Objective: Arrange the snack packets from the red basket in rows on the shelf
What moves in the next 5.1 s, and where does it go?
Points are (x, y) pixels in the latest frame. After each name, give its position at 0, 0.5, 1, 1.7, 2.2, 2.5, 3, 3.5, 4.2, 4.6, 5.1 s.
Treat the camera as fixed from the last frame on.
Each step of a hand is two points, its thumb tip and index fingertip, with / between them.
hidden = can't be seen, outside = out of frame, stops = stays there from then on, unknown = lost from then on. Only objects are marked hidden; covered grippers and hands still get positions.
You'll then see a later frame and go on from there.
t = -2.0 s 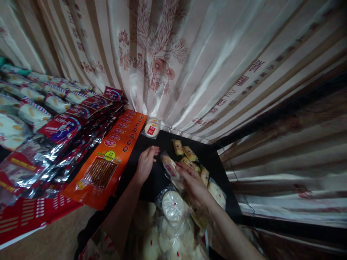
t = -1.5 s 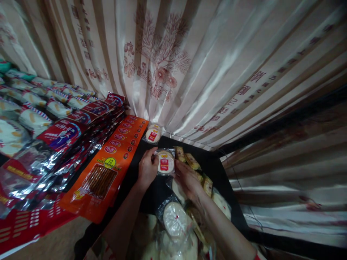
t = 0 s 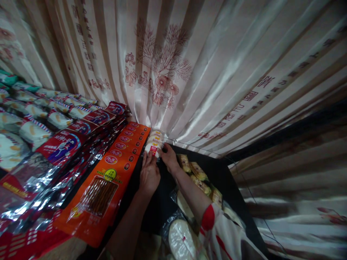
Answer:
round white cake packet with red label: (183, 239) (183, 239) (183, 239) (182, 221) (169, 181) (161, 174) (150, 155) stops
round white cake packet with red label: (184, 204) (184, 204) (184, 204) (184, 204) (184, 204) (184, 204) (184, 204) (184, 204) (184, 204) (187, 205) (177, 198)
left hand: (153, 166)/(158, 157) (153, 166)/(158, 157) (163, 177)/(170, 175) (164, 186)/(170, 184) (159, 175)/(162, 169) (152, 167)/(157, 159) (150, 168)/(153, 158) (150, 168)/(153, 158) (151, 168)/(155, 160) (172, 188)/(175, 183) (169, 183)/(175, 179)
right hand: (158, 149)/(161, 143) (157, 148)/(161, 143) (173, 218)/(168, 206) (191, 238)/(183, 220) (177, 183)/(175, 180) (161, 177)/(162, 174) (153, 157)/(155, 160) (155, 157)/(159, 152) (167, 166)/(169, 158) (191, 207)/(186, 201) (173, 206)/(174, 189)

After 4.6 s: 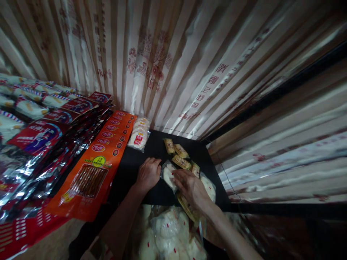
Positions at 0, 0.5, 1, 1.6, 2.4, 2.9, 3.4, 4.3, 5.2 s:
round white cake packet with red label: (170, 174) (162, 170) (145, 152) (133, 148) (136, 141) (135, 140) (137, 139) (140, 149) (140, 149)
round white cake packet with red label: (208, 188) (208, 188) (208, 188) (208, 188) (208, 188) (208, 188) (208, 188) (208, 191) outside
left hand: (158, 166)/(162, 161) (156, 161)/(161, 158) (138, 154)/(144, 150) (136, 156)/(139, 149) (139, 151)/(141, 146) (138, 150)/(141, 143) (139, 148)/(142, 142) (154, 258)/(166, 250) outside
right hand: (174, 178)/(171, 174) (160, 179)/(161, 166) (148, 153)/(149, 151) (141, 148)/(142, 148) (146, 140)/(149, 138) (145, 132)/(147, 128) unknown

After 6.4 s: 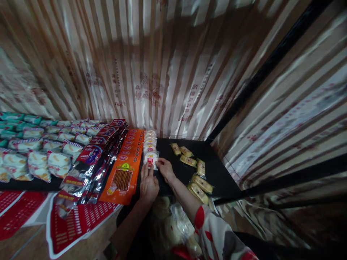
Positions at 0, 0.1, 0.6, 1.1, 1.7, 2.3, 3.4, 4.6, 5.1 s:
round white cake packet with red label: hidden hidden hidden hidden (183, 214) (178, 220) (156, 175) (149, 163) (148, 163)
red basket of white cake packets: (172, 227) (172, 227) (172, 227) (172, 227) (172, 227) (172, 227) (172, 227) (172, 227) (179, 221)
left hand: (153, 178)/(152, 165) (152, 175)/(152, 163) (152, 170)/(151, 161) (157, 178)/(160, 172) (177, 218)/(178, 215) (174, 213)/(175, 216) (150, 182)/(149, 173) (151, 182)/(155, 174) (175, 247)/(181, 247)

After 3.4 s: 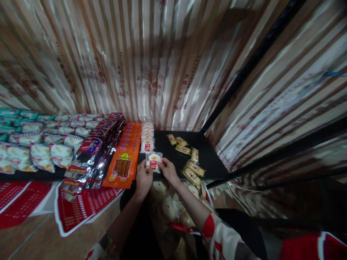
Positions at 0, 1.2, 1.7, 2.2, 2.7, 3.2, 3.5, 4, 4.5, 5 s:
round white cake packet with red label: (154, 162) (147, 153) (147, 153) (147, 153) (147, 153) (147, 153) (147, 153) (147, 153) (147, 153) hidden
round white cake packet with red label: hidden hidden hidden (207, 189) (211, 193) (226, 202) (209, 211) (169, 191) (150, 164) (147, 158)
red basket of white cake packets: (178, 204) (178, 204) (178, 204) (178, 208) (181, 212) (180, 208) stops
left hand: (149, 169)/(147, 161) (150, 168)/(153, 162) (172, 219)/(177, 219) (182, 249)/(190, 248) outside/(187, 257) (183, 258)/(187, 252) (186, 227)/(188, 225) (164, 192)/(163, 187) (150, 178)/(149, 165) (148, 172)/(149, 161)
right hand: (157, 163)/(157, 163) (158, 159)/(157, 155) (192, 212)/(190, 203) (199, 200)/(199, 191) (208, 207)/(204, 193) (231, 220)/(225, 206) (220, 220)/(217, 214) (176, 194)/(177, 185) (154, 165)/(154, 162) (153, 159)/(152, 155)

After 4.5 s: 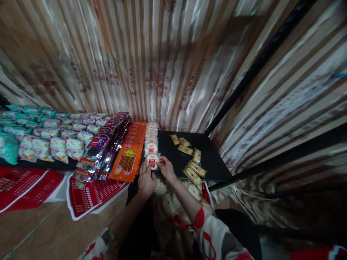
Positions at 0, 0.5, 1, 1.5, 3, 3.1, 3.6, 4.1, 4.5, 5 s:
round white cake packet with red label: hidden hidden hidden hidden (180, 201) (180, 201) (181, 203) (182, 207) (179, 195) (163, 186)
red basket of white cake packets: (180, 204) (180, 204) (180, 204) (180, 204) (175, 199) (176, 200) stops
left hand: (152, 174)/(151, 162) (151, 169)/(152, 158) (151, 168)/(152, 157) (152, 172)/(154, 162) (164, 200)/(169, 198) (167, 201)/(172, 197) (176, 203)/(179, 195) (178, 197)/(182, 194) (175, 196)/(173, 193) (162, 190)/(160, 189)
right hand: (157, 162)/(157, 160) (156, 156)/(155, 153) (157, 157)/(156, 154) (180, 193)/(175, 187) (206, 207)/(203, 205) (205, 206)/(203, 204) (185, 210)/(183, 202) (189, 210)/(187, 200) (186, 199)/(185, 196) (167, 191)/(169, 188)

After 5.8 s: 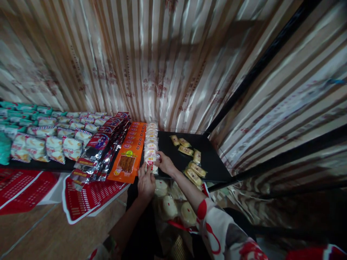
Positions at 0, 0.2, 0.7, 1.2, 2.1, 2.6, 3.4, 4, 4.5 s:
round white cake packet with red label: (151, 168) (151, 167) (151, 162) (152, 158) (151, 153) stops
round white cake packet with red label: hidden hidden hidden hidden hidden hidden hidden (169, 206) (171, 196)
left hand: (151, 175)/(151, 165) (150, 176)/(151, 166) (150, 172)/(152, 163) (155, 169)/(153, 158) (154, 163)/(152, 152) (154, 163)/(152, 153) (162, 195)/(164, 186) (165, 194)/(167, 194) (168, 190)/(170, 191)
right hand: (155, 163)/(155, 154) (155, 163)/(158, 153) (155, 159)/(159, 151) (149, 132)/(150, 127) unknown

